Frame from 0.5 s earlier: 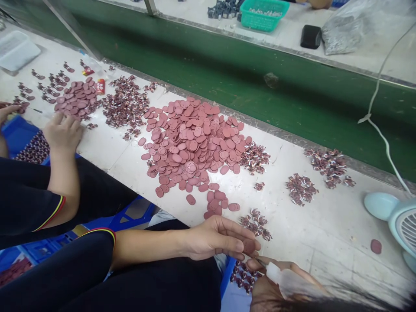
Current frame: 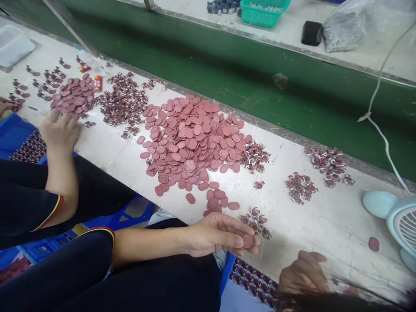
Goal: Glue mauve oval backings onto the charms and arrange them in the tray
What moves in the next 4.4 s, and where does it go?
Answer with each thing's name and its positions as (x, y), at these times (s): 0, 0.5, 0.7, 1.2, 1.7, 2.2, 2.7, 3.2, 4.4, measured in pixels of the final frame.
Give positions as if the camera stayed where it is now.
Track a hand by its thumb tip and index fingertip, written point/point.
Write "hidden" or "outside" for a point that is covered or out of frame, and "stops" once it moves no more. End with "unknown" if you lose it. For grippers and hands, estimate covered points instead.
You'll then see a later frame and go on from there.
mauve oval backing: (248, 241) (236, 224) (235, 222) (241, 226) (243, 233) (244, 236) (261, 253) hidden hidden
dark red and silver charm: hidden hidden (261, 186) (253, 233) (249, 236) (245, 240) (265, 250) hidden hidden
left hand: (243, 244)/(252, 235) (236, 225)/(241, 219) (235, 224)/(239, 216) (236, 232)/(240, 218) (240, 244)/(235, 229) (246, 246)/(235, 241) (252, 245)/(244, 236) (233, 204)/(237, 207) (229, 220)/(233, 216)

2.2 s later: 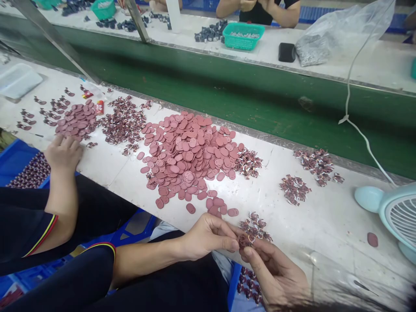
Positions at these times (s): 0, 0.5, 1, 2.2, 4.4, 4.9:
mauve oval backing: (244, 242) (263, 259) hidden hidden hidden hidden
dark red and silver charm: (245, 245) (267, 255) hidden hidden hidden hidden
mauve oval backing: hidden hidden hidden (228, 226) (246, 251) (244, 244)
left hand: (245, 250)/(236, 248) (251, 250)/(245, 242) (232, 211)/(237, 214) (228, 226)/(233, 223) (243, 253)/(250, 244) (240, 246)/(247, 237)
right hand: (242, 245)/(247, 240) (258, 255)/(266, 251) unknown

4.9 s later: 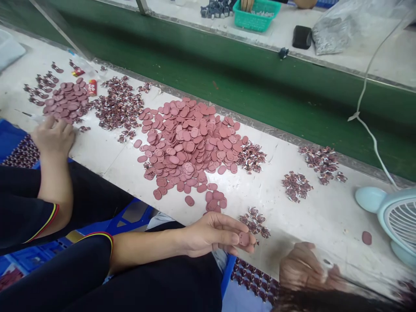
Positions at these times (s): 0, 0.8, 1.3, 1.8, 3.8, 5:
mauve oval backing: (244, 238) (229, 219) (235, 228) (242, 237) outside outside
dark red and silver charm: hidden hidden (276, 230) (245, 240) outside outside
left hand: (240, 241)/(246, 232) (229, 221)/(232, 214) (236, 235)/(239, 224) (239, 250)/(236, 236) (220, 193)/(220, 194) (227, 203)/(222, 190)

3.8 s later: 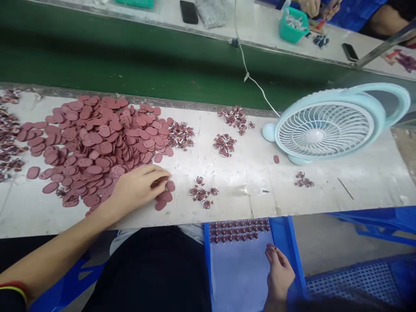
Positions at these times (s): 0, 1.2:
mauve oval backing: (270, 250) (265, 235)
dark red and silver charm: (270, 249) (265, 234)
left hand: (163, 179)/(168, 180) (162, 183)/(160, 175)
right hand: (271, 243)/(272, 248) (264, 231)/(266, 235)

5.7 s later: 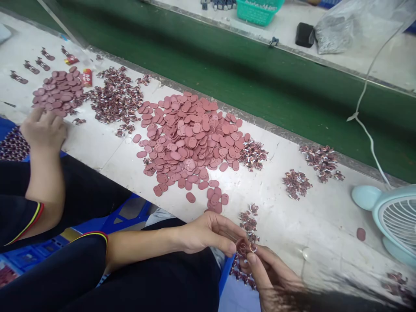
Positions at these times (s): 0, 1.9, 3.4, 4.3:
clear glue bottle with needle tip: (318, 261) (318, 261) (312, 279) (307, 267)
mauve oval backing: hidden hidden (235, 250) (216, 247)
left hand: (238, 256)/(244, 238) (235, 208)/(232, 208) (232, 252)/(240, 244) (218, 254)/(221, 238)

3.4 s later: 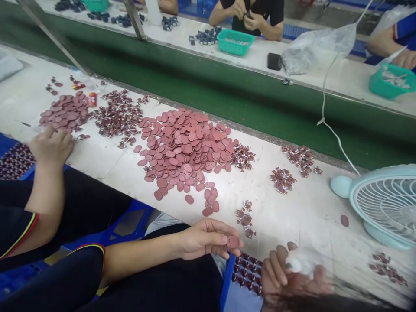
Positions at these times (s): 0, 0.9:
clear glue bottle with needle tip: (303, 261) (297, 249)
mauve oval backing: (233, 242) (216, 242)
left hand: (230, 242)/(238, 237) (218, 247)/(220, 235)
right hand: (320, 268)/(306, 257) (234, 266)/(245, 260)

